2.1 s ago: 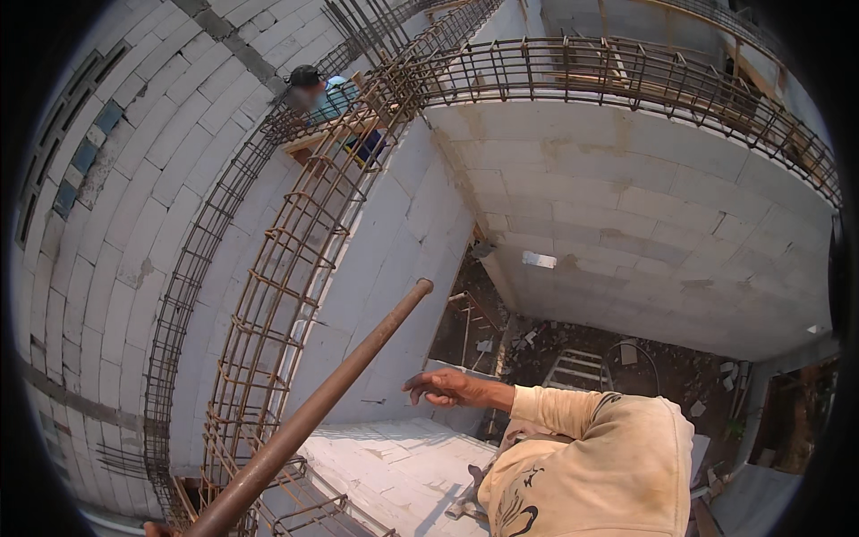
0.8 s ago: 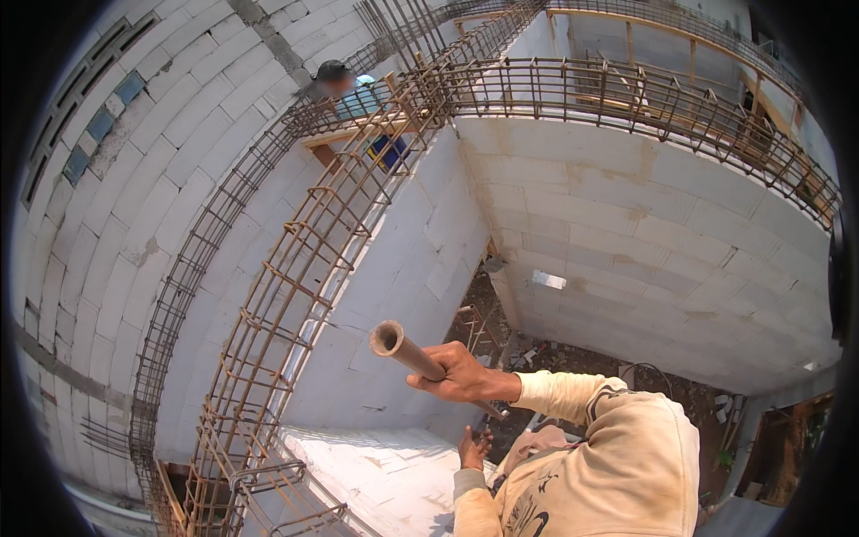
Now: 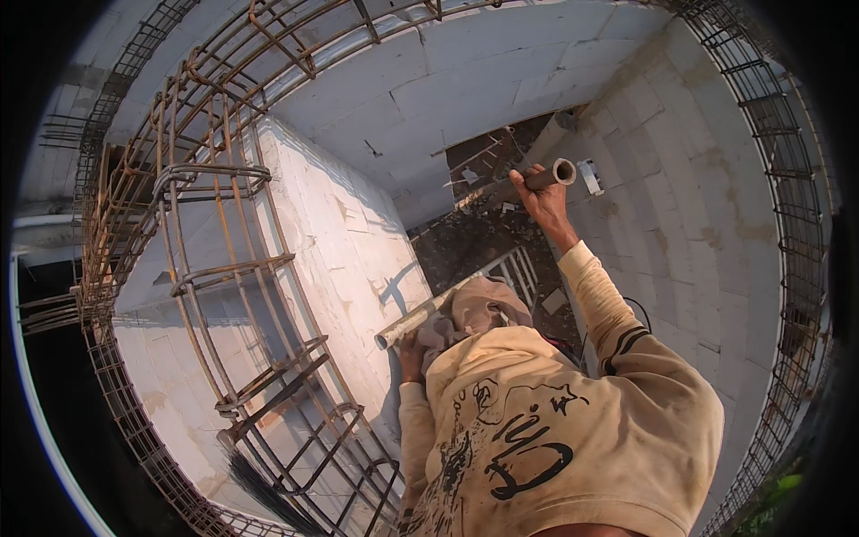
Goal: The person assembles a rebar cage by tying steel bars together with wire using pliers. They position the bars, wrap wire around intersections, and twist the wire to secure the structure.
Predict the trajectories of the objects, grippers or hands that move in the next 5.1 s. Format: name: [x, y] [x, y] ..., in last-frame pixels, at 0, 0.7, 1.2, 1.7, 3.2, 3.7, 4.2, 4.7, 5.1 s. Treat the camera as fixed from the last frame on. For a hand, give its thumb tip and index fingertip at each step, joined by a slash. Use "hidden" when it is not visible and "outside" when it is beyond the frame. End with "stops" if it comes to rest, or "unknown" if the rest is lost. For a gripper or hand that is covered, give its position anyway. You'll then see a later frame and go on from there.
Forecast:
rusty steel pipe rebar bender: [548, 177] [485, 165] hidden hidden hidden hidden hidden hidden hidden
piece of tie wire: hidden hidden hidden hidden [265, 168] [267, 162] [263, 147] stops
rectangular rebar stirrup: [212, 172] [212, 172] [212, 172] [212, 172] [215, 164] [217, 159] [216, 139] [214, 127] [207, 129]
left hand: [422, 339]/[419, 329] [428, 348]/[426, 337] [429, 332]/[429, 322] [320, 252]/[321, 256] [193, 160]/[169, 179] [192, 155]/[170, 175] [191, 140]/[170, 161] [195, 127]/[170, 148] [196, 121]/[173, 140]
right hand: [509, 175]/[521, 182] [459, 173]/[477, 182] [491, 205]/[504, 190] [435, 242]/[437, 236] [273, 174]/[272, 165] [273, 170]/[269, 159] [268, 154]/[266, 145] [267, 146]/[268, 136] [268, 143]/[268, 134]

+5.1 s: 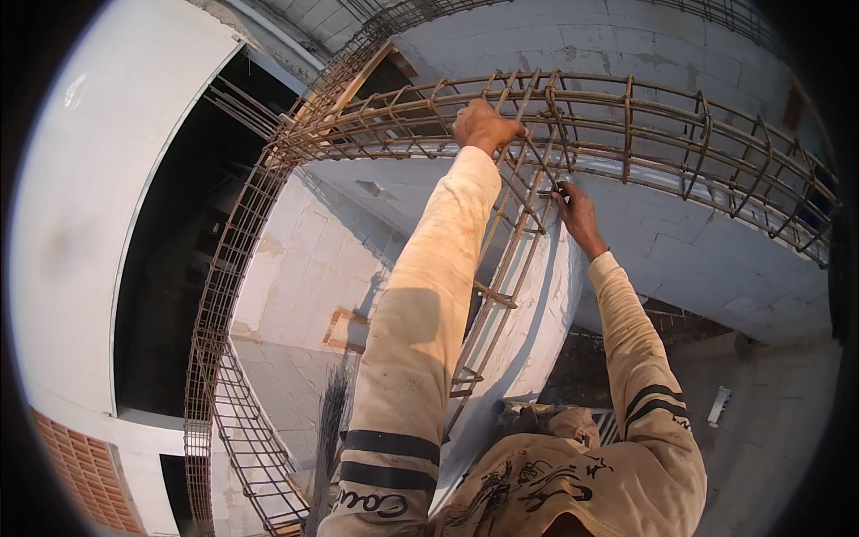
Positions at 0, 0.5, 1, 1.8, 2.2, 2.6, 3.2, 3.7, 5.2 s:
steel tying pliers: [463, 383] [463, 383] [463, 383] [463, 383] [463, 383] [463, 383] [463, 383] [425, 352] [601, 308]
piece of tie wire: [552, 192] hidden hidden [619, 260] [476, 412] [413, 472] hidden hidden hidden
rectangular rebar stirrup: [540, 158] hidden hidden [529, 126] stops
left hand: [524, 132]/[491, 124] [536, 123]/[505, 111] [539, 124]/[505, 117] [593, 243]/[550, 218] [448, 412]/[488, 397] [430, 499]/[481, 484] [388, 528]/[403, 512] [390, 454]/[381, 438] [393, 437]/[381, 424]
right hand: [554, 194]/[558, 186] [558, 187]/[563, 183] [561, 181]/[563, 179] [619, 267]/[604, 274] [480, 440]/[491, 422] [376, 461]/[379, 444] [353, 375]/[357, 360] [448, 377]/[453, 363] [604, 344]/[605, 300]

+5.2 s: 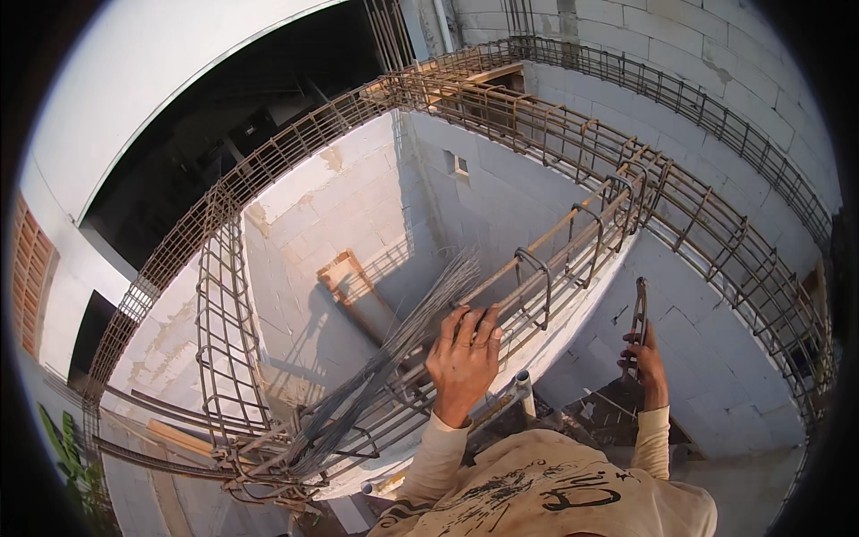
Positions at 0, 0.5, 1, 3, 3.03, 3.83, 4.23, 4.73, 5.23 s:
steel tying pliers: [638, 320] [657, 246] [639, 217] [654, 206] [655, 207] [791, 249] [784, 233] [761, 264] [766, 251]
left hand: [494, 328]/[494, 309] [485, 327]/[482, 310] [482, 329]/[475, 316] [477, 337]/[471, 321] [477, 337]/[470, 321] [478, 327]/[466, 318] [490, 327]/[480, 315] [486, 326]/[472, 315] [503, 344]/[488, 308]
right hand: [631, 346]/[639, 317] [653, 274]/[665, 257] [630, 230]/[648, 215] [645, 211]/[663, 216] [646, 212]/[663, 217] [768, 249]/[773, 248] [775, 245]/[779, 248] [744, 287]/[748, 292] [581, 334]/[574, 318]

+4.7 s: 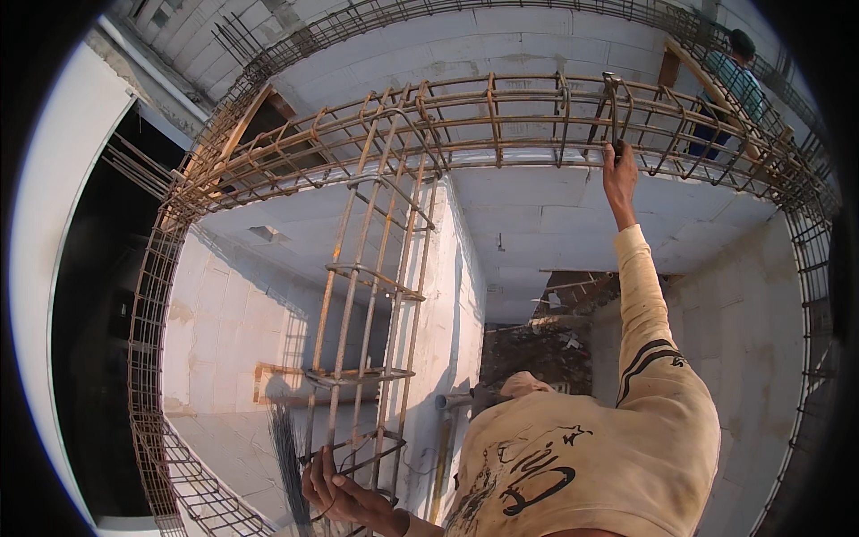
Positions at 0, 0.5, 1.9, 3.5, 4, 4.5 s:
left hand: [331, 475]/[325, 452] [334, 517]/[313, 474] [326, 469]/[328, 446] [364, 224]/[334, 228] [358, 198]/[345, 204] [354, 190]/[337, 195]
right hand: [607, 143]/[615, 142] [421, 411]/[405, 396] [455, 417]/[436, 410] [515, 81]/[518, 77] unknown

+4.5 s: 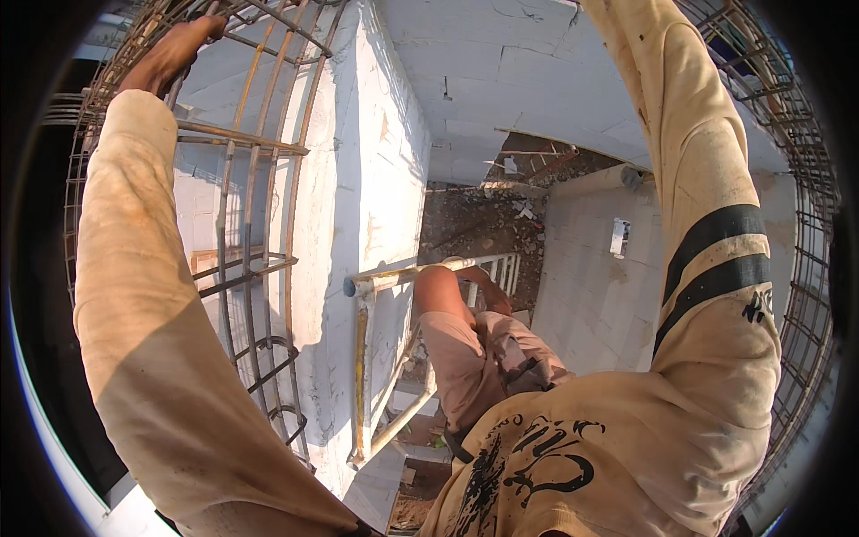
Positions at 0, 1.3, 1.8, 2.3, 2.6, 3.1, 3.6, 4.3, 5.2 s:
left hand: [217, 28]/[207, 42] [249, 52]/[209, 57] [255, 82]/[216, 75] [272, 82]/[228, 81] [272, 82]/[230, 81] [268, 92]/[230, 85] [277, 72]/[237, 68] [282, 76]/[238, 78] [248, 112]/[215, 107]
right hand: outside outside outside outside outside outside [227, 29]/[248, 31] [189, 16]/[207, 19] outside

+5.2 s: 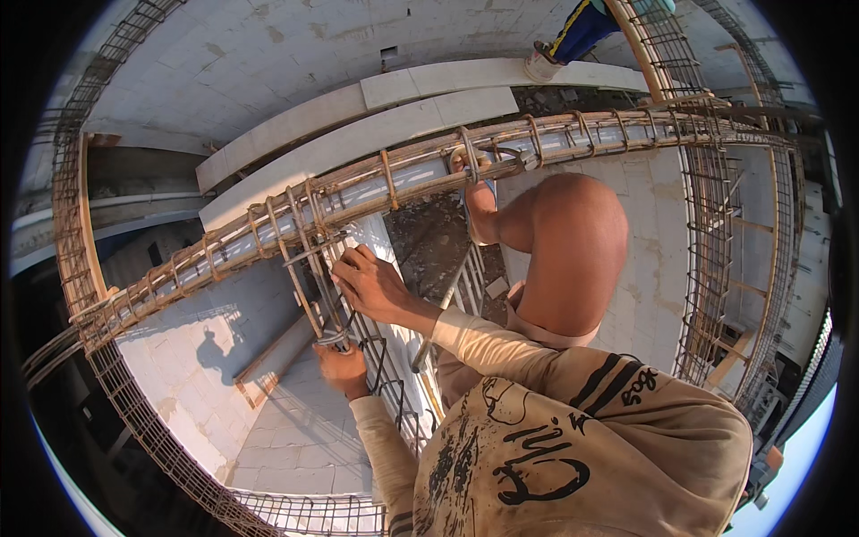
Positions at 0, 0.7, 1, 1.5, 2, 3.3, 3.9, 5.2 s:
piece of tie wire: hidden hidden hidden hidden hidden [386, 268] [317, 240] [315, 236]
left hand: [349, 342]/[314, 341] [348, 339]/[312, 337] [345, 333]/[317, 335] [349, 329]/[313, 333] [354, 328]/[321, 329] [345, 258]/[346, 249] [327, 236]/[319, 231] [323, 235]/[323, 228]
right hand: [338, 282]/[340, 275] [356, 322]/[356, 316] [353, 325]/[354, 319] [341, 312]/[339, 298] [390, 260]/[381, 257] [305, 274]/[294, 281] [298, 224]/[301, 224] [304, 228]/[296, 222]

